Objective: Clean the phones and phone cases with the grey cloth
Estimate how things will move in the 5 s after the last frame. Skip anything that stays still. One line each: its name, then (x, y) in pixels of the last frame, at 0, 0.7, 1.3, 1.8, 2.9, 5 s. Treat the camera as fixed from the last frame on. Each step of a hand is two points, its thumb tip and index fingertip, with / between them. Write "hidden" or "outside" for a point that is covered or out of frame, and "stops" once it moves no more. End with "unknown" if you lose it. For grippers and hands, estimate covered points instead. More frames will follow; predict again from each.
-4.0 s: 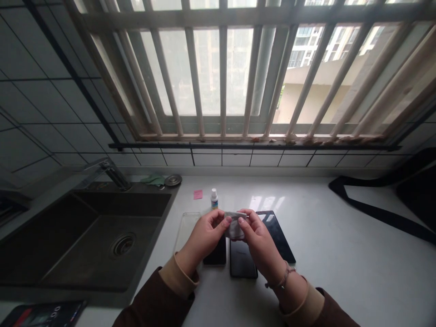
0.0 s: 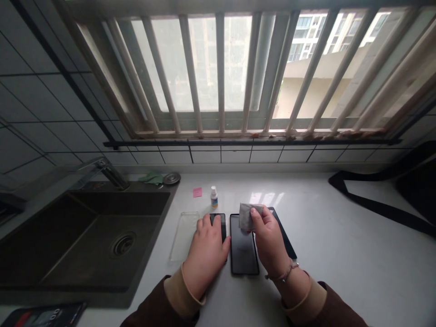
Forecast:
grey cleaning cloth: (247, 216) (243, 219) (230, 230) (233, 225) hidden (246, 207)
pink-backed smartphone: (217, 232) (216, 233) (219, 227) (221, 224) (233, 245) (220, 247)
left hand: (226, 235)/(221, 221) (223, 234)/(210, 214) (226, 231)/(212, 211) (235, 222)/(214, 203) (220, 211)/(239, 217) (220, 210)/(236, 218)
right hand: (252, 209)/(247, 211) (245, 210)/(242, 215) (232, 225)/(229, 225) (239, 218)/(234, 220) unknown

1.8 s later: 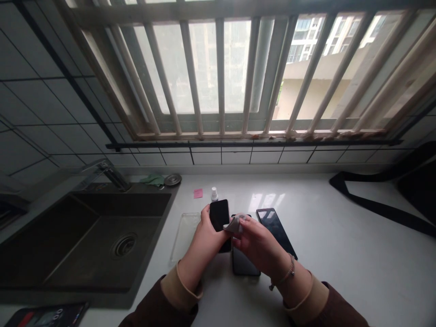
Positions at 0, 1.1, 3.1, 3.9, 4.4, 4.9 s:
grey cleaning cloth: (234, 226) hidden (246, 207) (219, 246) (237, 218) (210, 249)
pink-backed smartphone: (220, 224) (231, 244) (223, 244) (201, 228) (195, 222) (194, 221)
left hand: (235, 223)/(214, 204) (221, 212)/(239, 218) (220, 211)/(236, 219) (189, 206)/(205, 205) (174, 207)/(195, 197) (169, 212)/(189, 201)

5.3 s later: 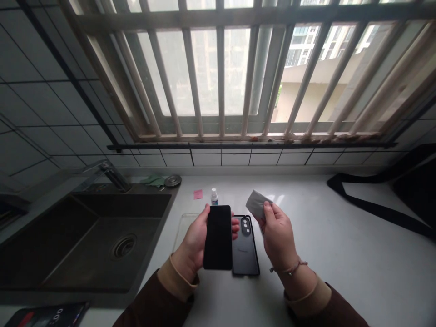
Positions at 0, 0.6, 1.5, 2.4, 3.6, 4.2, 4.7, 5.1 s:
grey cleaning cloth: (257, 204) (240, 216) (228, 228) (242, 213) (213, 250) (206, 249) (236, 236) (233, 229)
pink-backed smartphone: (219, 237) (223, 253) (209, 225) (224, 252) hidden (199, 230) (201, 229) (216, 233)
left hand: (212, 205)/(234, 214) (218, 209)/(247, 234) (194, 206)/(212, 205) (224, 213)/(243, 228) unknown
right hand: (263, 203)/(255, 201) (247, 212)/(242, 221) (236, 234)/(223, 226) (246, 210)/(244, 222) (228, 257)/(210, 255) (224, 262)/(207, 260) (245, 229)/(233, 228) (238, 219)/(228, 223)

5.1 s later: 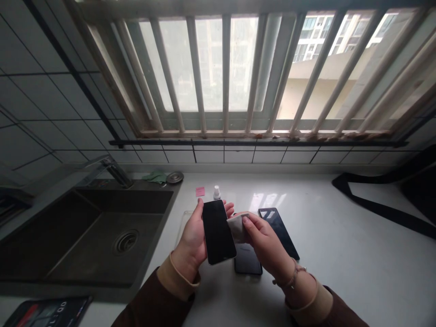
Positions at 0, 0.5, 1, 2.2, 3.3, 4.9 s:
grey cleaning cloth: (237, 228) (235, 231) (255, 206) (254, 206) (252, 207) (234, 235)
pink-backed smartphone: (219, 232) (220, 235) (223, 243) (224, 239) (224, 233) hidden
left hand: (204, 199)/(226, 203) (229, 214)/(221, 207) (232, 211)/(246, 223) (224, 207)/(242, 214) (218, 204)/(237, 207) unknown
right hand: (242, 218)/(232, 221) (236, 221)/(232, 228) (256, 209)/(249, 203) (258, 209)/(248, 203) (259, 209)/(248, 204) (239, 221)/(227, 222)

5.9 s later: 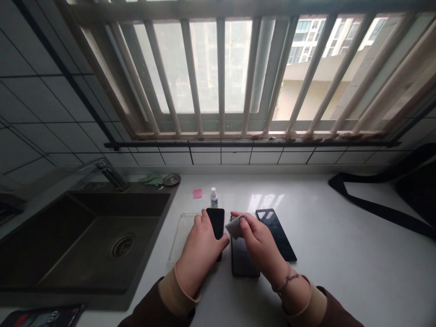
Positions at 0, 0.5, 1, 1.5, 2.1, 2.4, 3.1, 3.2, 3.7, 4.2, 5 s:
grey cleaning cloth: (235, 227) (240, 224) (239, 224) (239, 224) (240, 224) (242, 223) (248, 222) (243, 221) (246, 221) (242, 218) (240, 217)
black-rimmed translucent phone case: (243, 250) (243, 250) (243, 250) (243, 250) (243, 250) (243, 250) (236, 225) (235, 223) (233, 235) (230, 229) (235, 247)
left hand: (226, 233)/(213, 212) (226, 237)/(213, 215) (222, 232)/(206, 219) (222, 231)/(209, 226) (221, 225)/(208, 220) (232, 233)/(228, 234) (221, 220)/(224, 220) (220, 219)/(223, 219) (224, 217)/(227, 219) (221, 211)/(239, 213) (232, 221)/(250, 228)
right hand: (241, 218)/(232, 216) (247, 214)/(236, 217) (246, 215)/(236, 217) (246, 215)/(236, 219) (248, 214)/(239, 218) (250, 213)/(240, 217) (257, 213)/(246, 216) (254, 214)/(243, 217) (252, 209)/(245, 214) (248, 210)/(240, 213) (246, 220)/(236, 207)

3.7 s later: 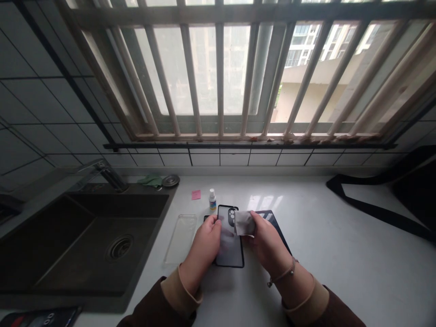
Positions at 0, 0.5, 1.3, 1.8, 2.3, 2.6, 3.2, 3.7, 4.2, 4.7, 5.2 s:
grey cleaning cloth: (244, 223) (240, 219) (238, 219) (235, 218) (235, 219) (231, 221) (216, 238) (213, 248) (222, 245) (253, 211) (235, 217)
black-rimmed translucent phone case: (230, 236) (227, 230) (232, 249) (230, 246) (230, 246) (227, 242) (220, 235) (218, 233) (214, 229) (223, 239) (226, 247)
left hand: (222, 219)/(225, 221) (219, 213)/(237, 215) (230, 223)/(247, 229) (228, 223)/(246, 233) (227, 223)/(246, 238) (225, 220)/(244, 222) (217, 214)/(234, 217) (217, 213)/(232, 219) (212, 210)/(228, 214) (219, 214)/(241, 224) (226, 221)/(242, 222)
right hand: (250, 211)/(243, 216) (246, 212)/(237, 215) (244, 221)/(234, 208) (241, 223)/(232, 211) (240, 223)/(229, 212) (237, 230)/(224, 218) (226, 249)/(211, 245) (221, 258)/(210, 260) (228, 251)/(220, 257) (259, 204)/(254, 205) (237, 225)/(226, 216)

